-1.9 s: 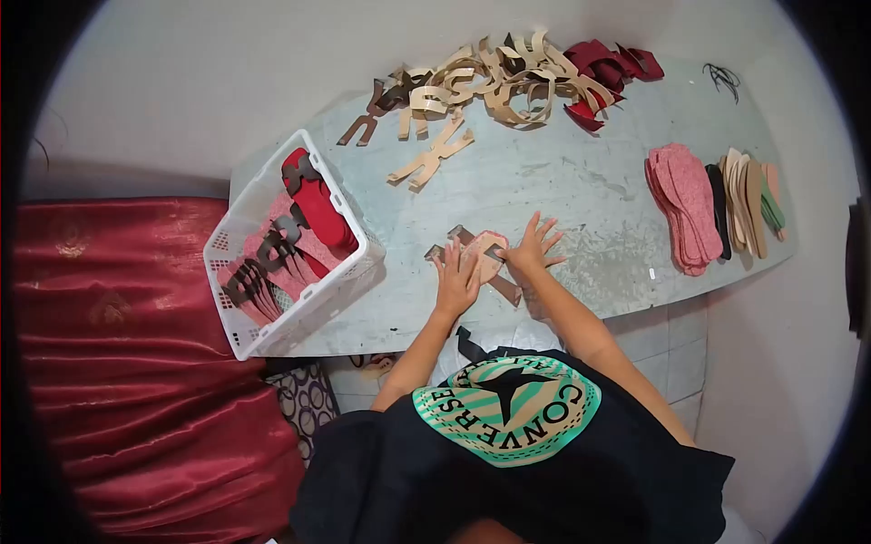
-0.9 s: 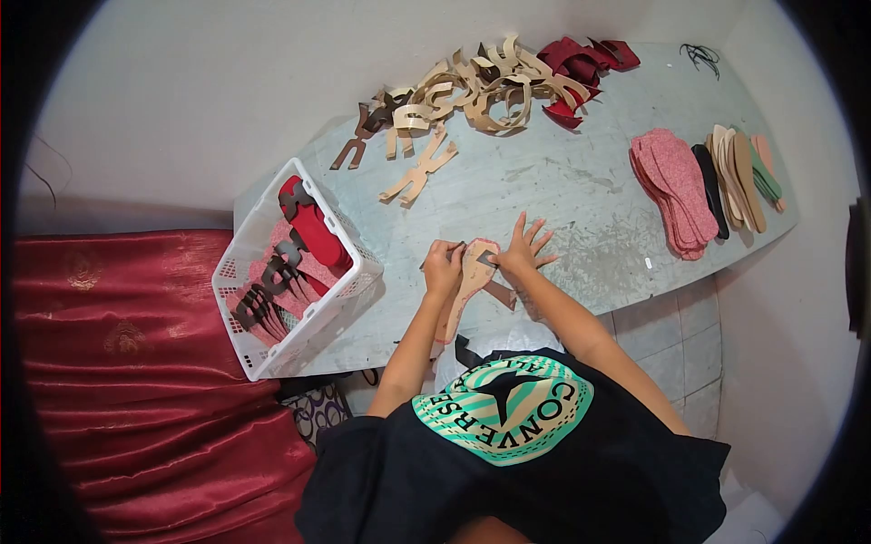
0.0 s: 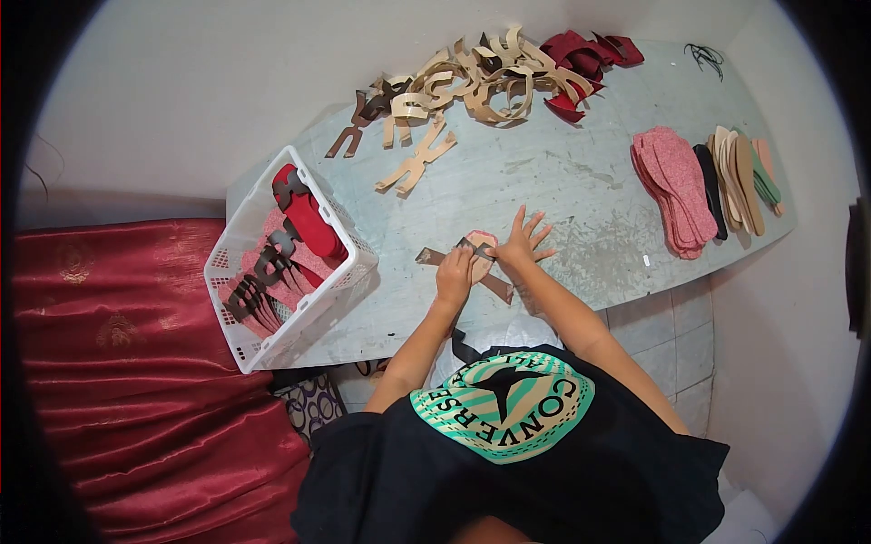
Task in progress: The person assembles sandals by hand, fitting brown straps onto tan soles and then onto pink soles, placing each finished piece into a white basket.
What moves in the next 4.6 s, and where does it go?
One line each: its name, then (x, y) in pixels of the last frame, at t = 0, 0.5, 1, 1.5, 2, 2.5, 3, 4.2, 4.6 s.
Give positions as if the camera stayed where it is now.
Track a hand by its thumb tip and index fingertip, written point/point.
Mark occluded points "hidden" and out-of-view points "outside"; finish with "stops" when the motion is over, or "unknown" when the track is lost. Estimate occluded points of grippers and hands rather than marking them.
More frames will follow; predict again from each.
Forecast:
pink sandal sole with tan underside: (474, 272) (474, 274) (474, 274) (474, 273) (478, 271) (469, 276) (459, 280) (451, 279) (453, 276)
left hand: (475, 256)/(470, 250) (474, 259)/(471, 250) (470, 257)/(469, 251) (472, 260)/(471, 254) (476, 263)/(474, 255) (473, 273)/(472, 256) (486, 282)/(472, 257) (475, 306)/(467, 250) (467, 305)/(470, 250)

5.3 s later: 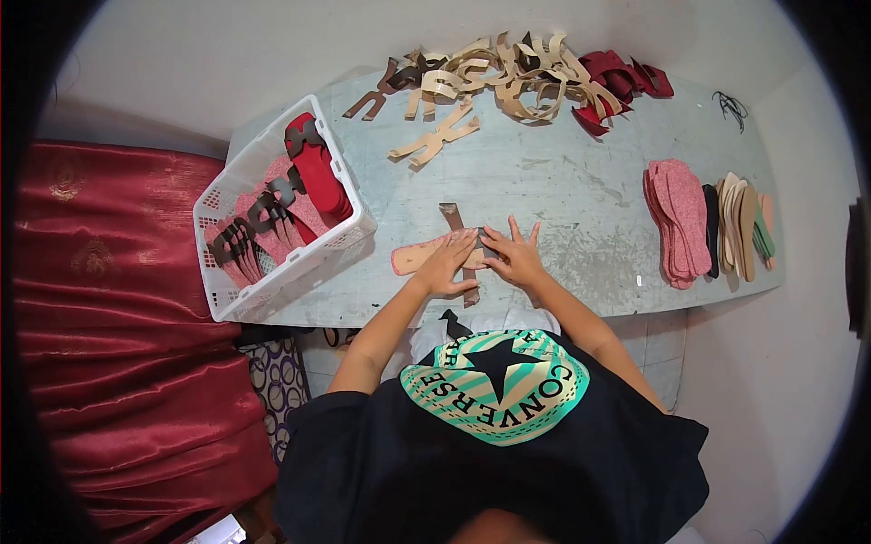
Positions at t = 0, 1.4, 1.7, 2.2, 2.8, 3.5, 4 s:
left hand: (476, 284)/(477, 237) (484, 271)/(475, 240) (483, 276)/(476, 240) (486, 274)/(476, 241) (494, 273)/(476, 237) stops

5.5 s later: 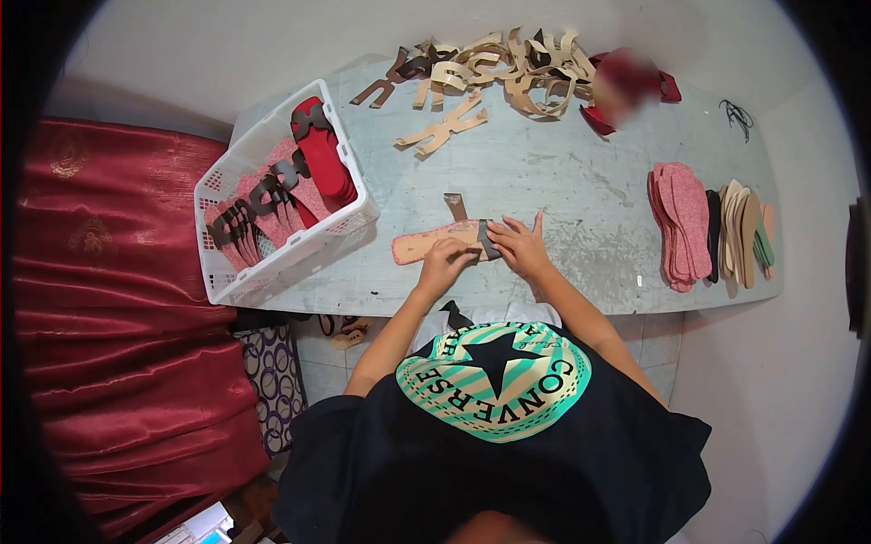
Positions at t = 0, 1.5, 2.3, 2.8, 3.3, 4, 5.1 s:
left hand: (472, 257)/(468, 250) (468, 239)/(460, 235) (469, 239)/(462, 237) (466, 242)/(464, 236) (467, 241)/(463, 232) (453, 204)/(451, 187) (464, 237)/(466, 230)

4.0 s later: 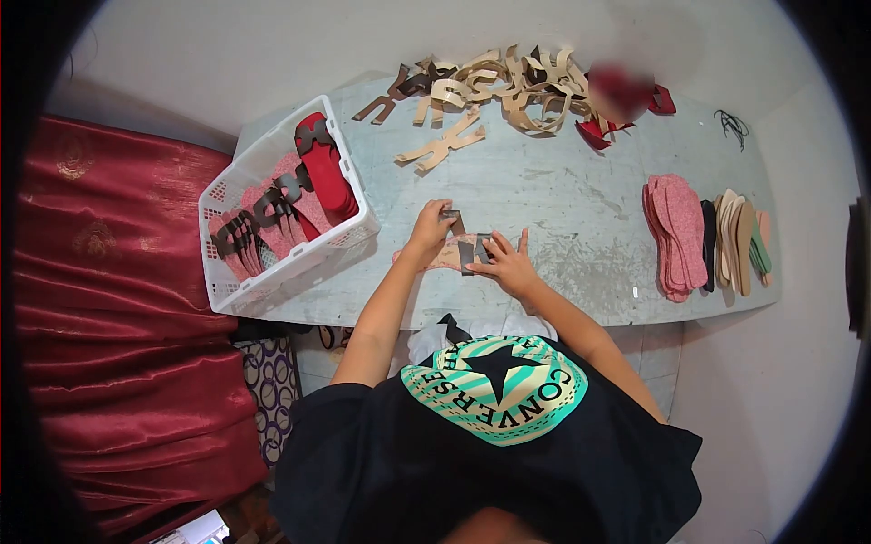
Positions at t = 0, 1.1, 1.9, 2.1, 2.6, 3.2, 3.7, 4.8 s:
left hand: (452, 219)/(450, 202) (462, 251)/(464, 245) (458, 260)/(465, 253) (459, 262)/(465, 255) (468, 282)/(467, 259) (472, 277)/(466, 257) (472, 276)/(466, 256) (471, 265)/(463, 247)
right hand: (484, 273)/(470, 269) (481, 276)/(469, 268) (482, 275)/(470, 268) (482, 274)/(470, 268) (484, 274)/(471, 268) (486, 275)/(473, 266) (493, 260)/(485, 252) (497, 258)/(486, 248)

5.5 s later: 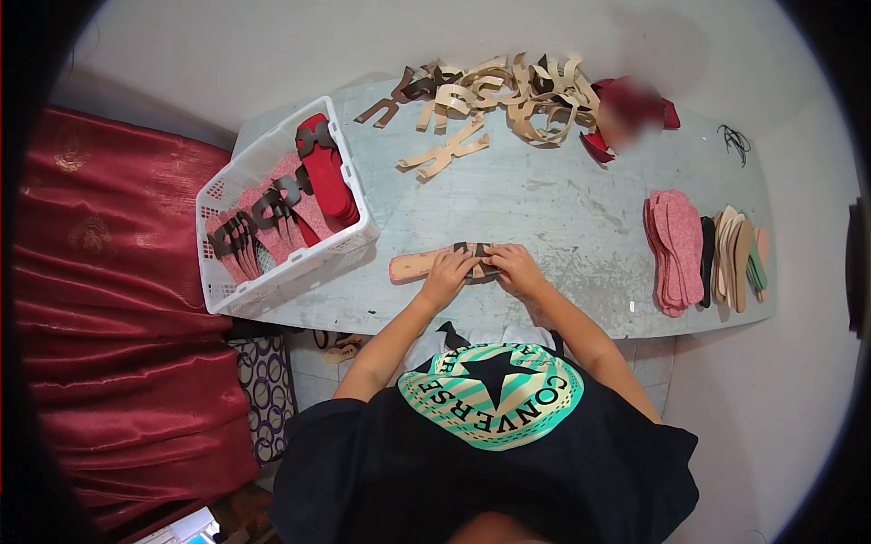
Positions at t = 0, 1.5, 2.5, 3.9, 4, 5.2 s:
pink sandal sole with tan underside: (446, 264) (410, 260) (246, 290) (237, 239) (241, 237) (256, 231)
brown H-shaped sandal strap: (475, 261) (426, 246) (263, 254) (250, 216) (252, 215) (263, 212)
left hand: (464, 276)/(474, 259) (421, 246)/(422, 235) (260, 260)/(257, 242) (247, 222)/(240, 212) (253, 220)/(245, 216) (263, 215)/(258, 211)
right hand: (498, 270)/(487, 261) (442, 247)/(438, 230) (253, 245)/(251, 238) (241, 210)/(241, 192) (244, 209)/(244, 190) (257, 207)/(252, 188)

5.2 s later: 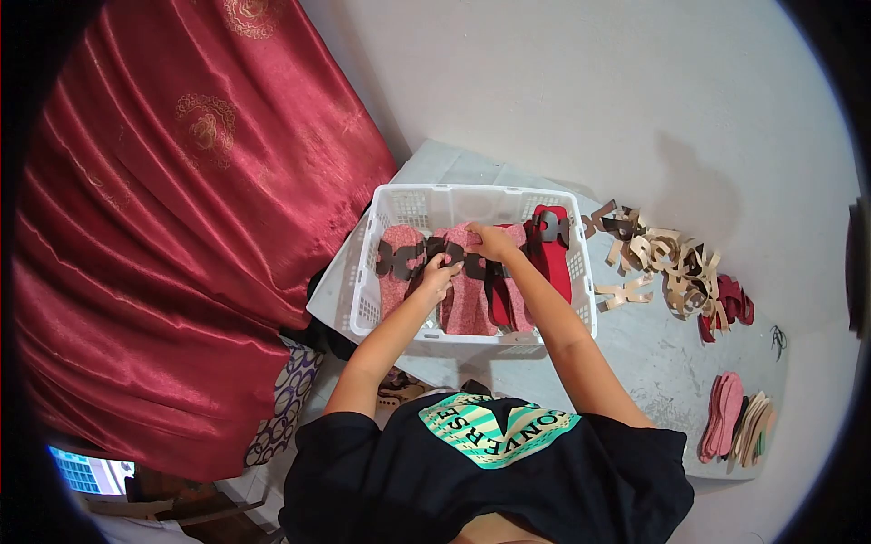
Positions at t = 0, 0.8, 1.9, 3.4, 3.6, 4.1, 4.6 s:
left hand: (463, 264)/(456, 255) (460, 264)/(453, 257) (460, 266)/(439, 259) (493, 272)/(487, 248) (543, 286)/(542, 262) (652, 369)/(666, 350) (684, 422)/(701, 410)
right hand: (465, 253)/(464, 229) (467, 253)/(466, 232) (478, 275)/(473, 242) (510, 284)/(519, 250) (551, 295)/(571, 266) (654, 376)/(677, 368) (681, 441)/(698, 440)

